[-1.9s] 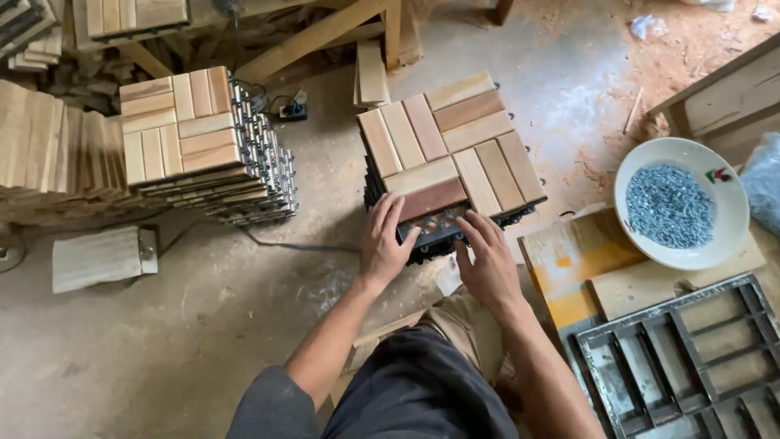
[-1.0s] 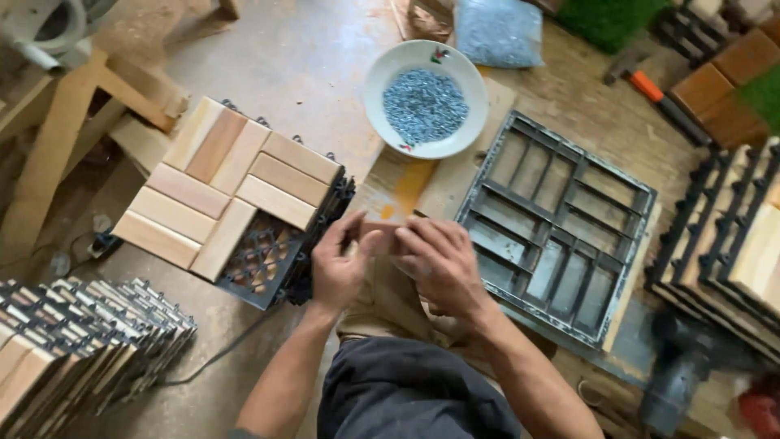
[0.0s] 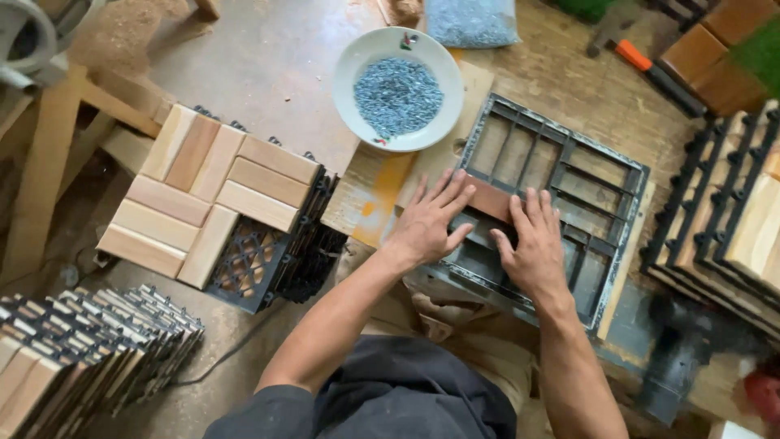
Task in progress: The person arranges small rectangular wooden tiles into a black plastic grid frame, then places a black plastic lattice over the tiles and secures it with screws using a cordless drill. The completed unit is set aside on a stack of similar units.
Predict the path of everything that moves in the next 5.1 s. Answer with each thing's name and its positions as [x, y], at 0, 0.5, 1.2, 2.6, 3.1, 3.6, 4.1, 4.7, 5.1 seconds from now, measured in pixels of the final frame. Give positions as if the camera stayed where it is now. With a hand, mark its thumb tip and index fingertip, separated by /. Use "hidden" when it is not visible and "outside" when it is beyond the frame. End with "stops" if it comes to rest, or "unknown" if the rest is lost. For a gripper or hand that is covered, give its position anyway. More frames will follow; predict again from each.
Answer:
black plastic grid frame: [551, 210] [551, 210] [551, 210] [551, 210] [551, 210] [559, 162] stops
dark reddish wooden tile: [490, 199] [498, 202] [498, 202] [498, 202] [498, 202] [518, 150] stops
pale peach wooden tile: [256, 206] [256, 206] [256, 221] [474, 221] [483, 225] [510, 179] [518, 181] [520, 181] [514, 179]
left hand: [473, 227]/[474, 187] [238, 245]/[195, 236] [250, 220]/[221, 202] [465, 230]/[440, 206] [487, 243]/[464, 192] [509, 194]/[492, 145] [518, 200]/[512, 160] [511, 208]/[514, 168] [327, 219]/[315, 200]
right hand: [493, 231]/[513, 198] [280, 244]/[268, 219] [284, 229]/[270, 204] [481, 245]/[500, 224] [489, 251]/[502, 224] [512, 202]/[537, 170] [520, 198]/[537, 170] [518, 203]/[540, 174] [365, 224]/[355, 198]

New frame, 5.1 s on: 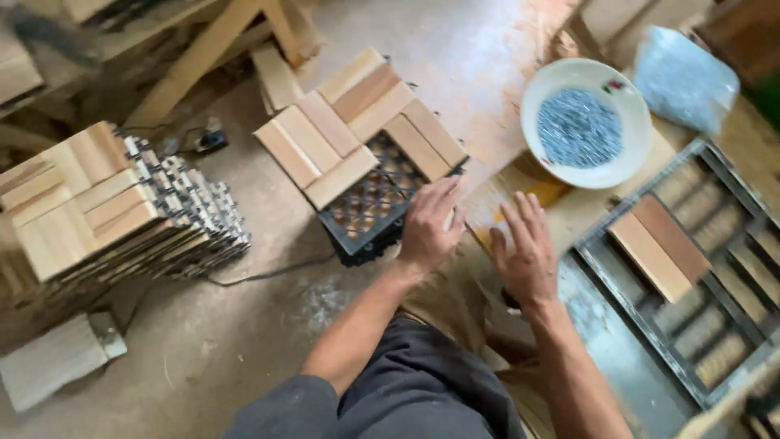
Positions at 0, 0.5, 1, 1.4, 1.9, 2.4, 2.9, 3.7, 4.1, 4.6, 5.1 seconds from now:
cream wooden tile: [341, 177] [349, 165] [601, 247] [641, 278] [648, 282] [632, 289] [628, 269] stops
tan wooden tile: [417, 148] [417, 148] [417, 148] [417, 148] [417, 148] [417, 148] [417, 148] [411, 138] [471, 172] [709, 317] [697, 312]
left hand: [463, 207]/[464, 186] [336, 183]/[333, 172] [599, 243]/[599, 215] [619, 284]/[628, 239] [612, 306]/[645, 250] [597, 314]/[645, 251] [530, 299]/[544, 267] [412, 163]/[391, 118] [447, 158]/[428, 121] [710, 296]/[724, 273] [703, 297]/[722, 278]
right hand: [493, 229]/[503, 202] [371, 206]/[357, 167] [595, 269]/[627, 248] [626, 297]/[677, 292] [631, 301]/[673, 291] [655, 277]/[671, 272] [561, 280]/[619, 269] [419, 165]/[429, 156] [502, 194]/[505, 165] [659, 314]/[713, 317] [649, 303]/[703, 300]

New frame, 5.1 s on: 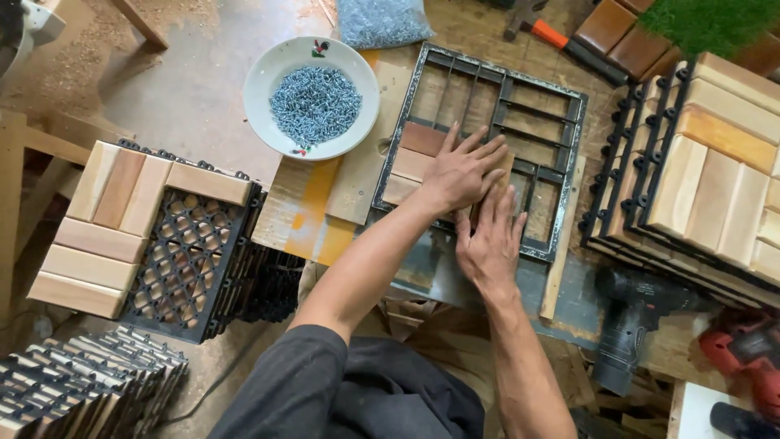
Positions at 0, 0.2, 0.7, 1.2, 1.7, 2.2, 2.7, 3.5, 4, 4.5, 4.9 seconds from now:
tan wooden tile: [208, 183] [208, 183] [208, 183] [197, 182] [201, 197] [442, 209] [528, 196] [517, 199] [514, 196] [506, 207] [506, 207]
left hand: [507, 171]/[511, 145] [501, 172]/[507, 146] [423, 257]/[429, 238] [212, 228]/[169, 218] [194, 228]/[157, 220] [436, 178]/[425, 151] [544, 179]/[541, 147] [538, 190]/[531, 164] [512, 215]/[524, 183] [471, 269]/[477, 240] [156, 273]/[129, 264]
right hand: [453, 211]/[492, 179] [457, 216]/[495, 180] [441, 224]/[448, 184] [220, 217]/[216, 174] [231, 206]/[226, 195] [429, 241]/[461, 206] [507, 220]/[529, 201] [501, 234]/[511, 212] [510, 242]/[511, 218] [496, 170]/[537, 147] [243, 251]/[230, 211]

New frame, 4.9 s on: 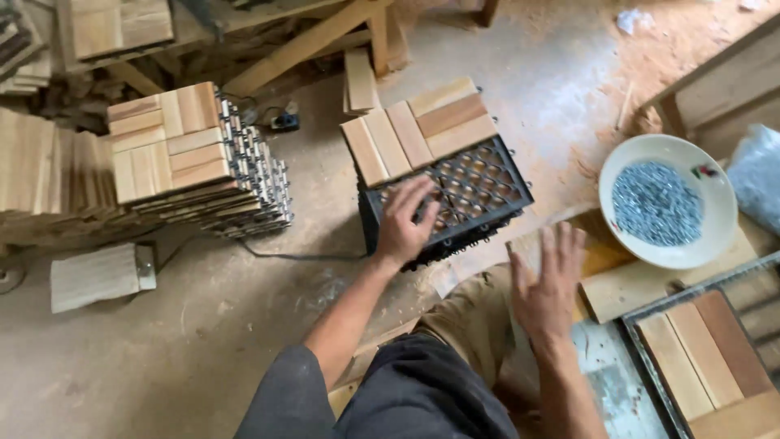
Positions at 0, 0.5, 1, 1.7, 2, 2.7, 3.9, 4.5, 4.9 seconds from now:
light beige wooden tile: [364, 151] [375, 165] [413, 216] outside outside outside outside [778, 391] outside
left hand: [437, 203]/[434, 183] [379, 155]/[365, 136] [403, 201]/[400, 189] outside outside outside outside/[779, 359] [776, 381]/[779, 370] [759, 408]/outside
right hand: [512, 255]/[545, 227] [373, 222]/[394, 186] [420, 246]/[425, 215] outside outside outside outside outside [764, 409]/outside

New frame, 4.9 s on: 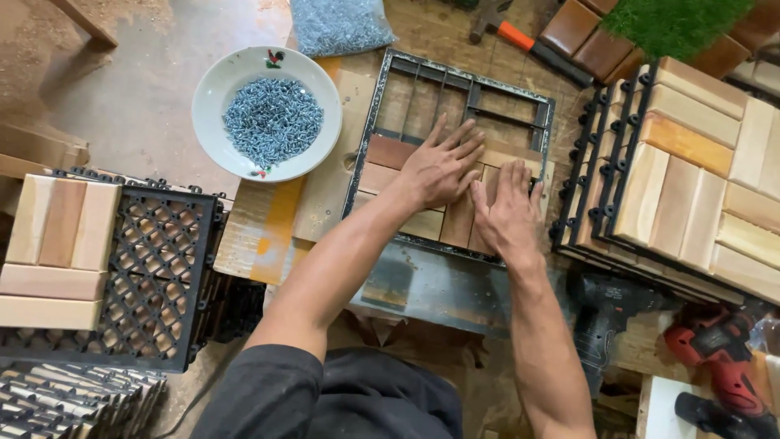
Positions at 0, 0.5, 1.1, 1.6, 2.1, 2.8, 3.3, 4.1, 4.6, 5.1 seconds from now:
cream wooden tile: [49, 313] [49, 313] [51, 305] [115, 323] [363, 284] [523, 222] [521, 218] [519, 216] [514, 222] [514, 222]
pinkish wooden tile: [51, 282] [51, 282] [51, 282] [51, 282] [51, 282] [51, 282] [51, 282] [51, 282] [51, 282] [86, 280]
left hand: [480, 175]/[484, 148] [383, 237]/[380, 201] [52, 302]/[19, 289] [99, 336]/[56, 338] [343, 261]/[342, 234] [509, 218]/[524, 184] [525, 223]/[524, 181] [506, 270]/[511, 216] [205, 270]/[187, 252] [94, 272]/[56, 263]
right hand: [471, 182]/[504, 162] [380, 246]/[415, 203] [141, 352]/[112, 309] [166, 322]/[152, 269] [398, 308]/[396, 294] [494, 263]/[516, 232] [499, 260]/[515, 235] [504, 260]/[526, 237] [261, 294]/[239, 269] [171, 319]/[141, 276]

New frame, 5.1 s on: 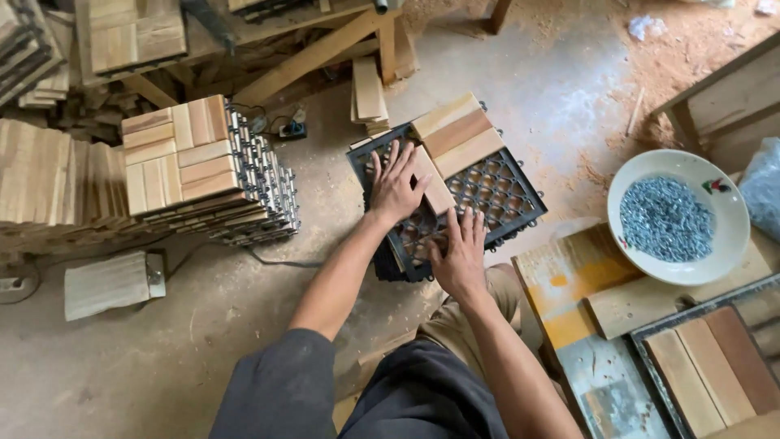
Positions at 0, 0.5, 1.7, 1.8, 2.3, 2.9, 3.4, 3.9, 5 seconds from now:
pinkish wooden tile: [431, 179] [462, 226] outside outside outside outside outside stops
pale peach wooden tile: [469, 154] [469, 154] [469, 154] [469, 154] [469, 154] [469, 154] [469, 154] [467, 163] outside
left hand: [430, 176]/[418, 149] [456, 207]/[453, 180] [725, 363]/[745, 341] [730, 365]/[747, 340] outside outside [529, 270]/[543, 255] [453, 192]/[446, 173] outside
right hand: [430, 246]/[451, 208] [451, 266]/[481, 227] outside outside outside [773, 423]/outside [550, 325]/[581, 297] [458, 211]/[477, 180] outside

